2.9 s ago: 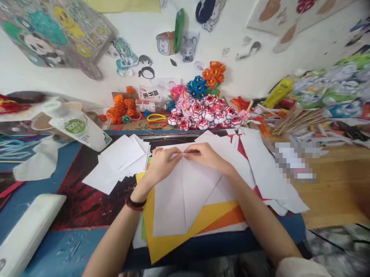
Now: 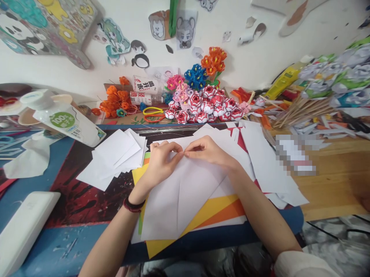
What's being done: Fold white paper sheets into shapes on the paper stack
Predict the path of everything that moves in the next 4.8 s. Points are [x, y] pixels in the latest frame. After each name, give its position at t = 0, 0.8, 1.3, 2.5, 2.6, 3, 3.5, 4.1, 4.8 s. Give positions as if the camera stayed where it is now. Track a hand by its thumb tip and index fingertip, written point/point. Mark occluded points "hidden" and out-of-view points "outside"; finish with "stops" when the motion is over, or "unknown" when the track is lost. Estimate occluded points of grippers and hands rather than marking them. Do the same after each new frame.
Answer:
white folded paper sheet: [197, 187] [196, 182] [203, 168] [200, 170] [201, 170] [201, 171] [200, 170] [201, 169] [197, 157]
white paper strip: [162, 200] [162, 194] [177, 173] [181, 172] [181, 172] [179, 172] [181, 172] [179, 170] [178, 158]
left hand: [182, 152]/[182, 155] [178, 149]/[178, 149] [170, 138]/[168, 140] [170, 142]/[164, 150] [170, 143]/[164, 150] [170, 144]/[163, 154] [169, 147]/[164, 157] [169, 151]/[166, 153] [167, 143]/[167, 145]
right hand: [186, 154]/[184, 157] [186, 150]/[185, 151] [191, 133]/[187, 132] [190, 135]/[191, 138] [190, 135]/[191, 138] [194, 133]/[194, 140] [193, 141]/[193, 145] [194, 140]/[195, 147] [198, 137]/[198, 143]

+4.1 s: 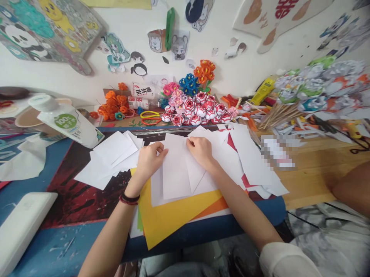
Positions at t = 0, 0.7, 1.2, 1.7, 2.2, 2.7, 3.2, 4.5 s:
white folded paper sheet: [195, 167] [192, 156] stops
white paper strip: [175, 167] [175, 157] [178, 157] [176, 157] [177, 157] [177, 156] [178, 156] [174, 155]
left hand: [166, 150]/[163, 152] [165, 143]/[164, 145] [168, 144]/[165, 151] [167, 149]/[163, 156] [171, 153]/[167, 164] [167, 156]/[165, 164] [173, 154]/[167, 167] [166, 160]/[164, 169]
right hand: [189, 140]/[190, 147] [192, 137]/[192, 143] [190, 136]/[191, 138] [190, 136]/[191, 137] [192, 141]/[192, 144] [191, 143]/[191, 145] [191, 144]/[191, 145] [190, 148]/[190, 151]

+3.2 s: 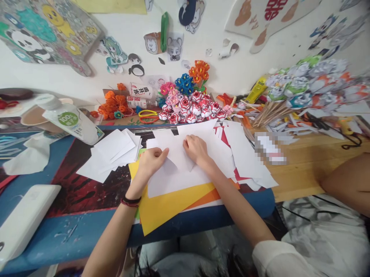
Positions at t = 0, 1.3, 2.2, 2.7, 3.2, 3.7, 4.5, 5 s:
white folded paper sheet: [188, 155] [188, 155] [187, 154] [187, 154] [187, 152] [189, 151] [192, 151] [194, 148]
white paper strip: [172, 152] [169, 150] [168, 152] [167, 154] [164, 156] [163, 157] [167, 152] [165, 162]
left hand: [168, 150]/[162, 161] [162, 155]/[160, 164] [163, 164]/[159, 170] [165, 169]/[159, 177] [163, 171]/[158, 178] [164, 173]/[159, 180] [162, 168]/[159, 172] [155, 174]/[153, 180]
right hand: [186, 140]/[186, 142] [185, 144]/[185, 147] [185, 148]/[187, 150] [185, 154]/[187, 155] [186, 154]/[187, 154] [185, 155]/[187, 155] [188, 169]/[185, 156] [189, 168]/[186, 157]

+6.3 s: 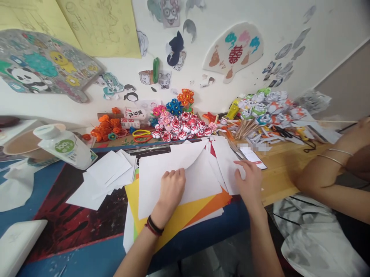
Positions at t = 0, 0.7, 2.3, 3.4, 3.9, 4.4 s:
white folded paper sheet: [190, 156] [188, 154] [180, 175] [181, 166] [177, 170] [176, 170]
left hand: [177, 175]/[182, 177] [175, 172]/[172, 154] [163, 167]/[162, 167] [165, 170]/[170, 163] [171, 183]/[174, 172] [168, 184]/[173, 178]
right hand: [237, 169]/[234, 162] [193, 154]/[193, 153] [202, 167]/[198, 160] [201, 157]/[192, 159] [185, 185]/[179, 171] [187, 182]/[181, 174]

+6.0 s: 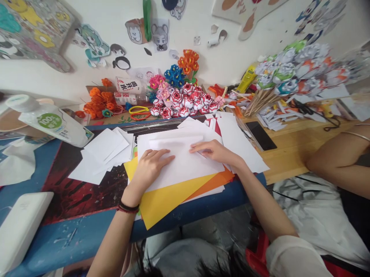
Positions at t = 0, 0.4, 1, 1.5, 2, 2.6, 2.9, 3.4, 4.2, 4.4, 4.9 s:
left hand: [165, 161]/[174, 158] [165, 161]/[174, 158] [165, 161]/[175, 158] [165, 161]/[174, 158] [165, 161]/[174, 158] [165, 161]/[174, 158] [166, 162]/[173, 158] [167, 162]/[173, 158] [168, 162]/[173, 158] [168, 162]/[174, 158] [151, 162]/[157, 159]
right hand: [203, 152]/[191, 152] [199, 156]/[190, 155] [200, 156]/[190, 155] [199, 155]/[191, 155] [200, 155]/[192, 155] [201, 156]/[192, 156] [201, 157]/[192, 155] [201, 157]/[192, 156] [198, 156]/[189, 156] [190, 160]/[184, 155] [189, 159]/[185, 157]

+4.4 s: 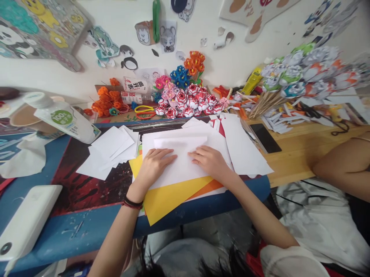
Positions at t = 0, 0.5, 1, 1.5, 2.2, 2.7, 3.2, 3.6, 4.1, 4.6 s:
left hand: [172, 161]/[178, 157] [156, 160]/[162, 158] [154, 158]/[161, 157] [175, 161]/[180, 156] [180, 162]/[188, 154] [180, 153]/[186, 142] [181, 151]/[186, 138] [178, 150]/[186, 138] [174, 149]/[181, 137] [159, 149]/[162, 138]

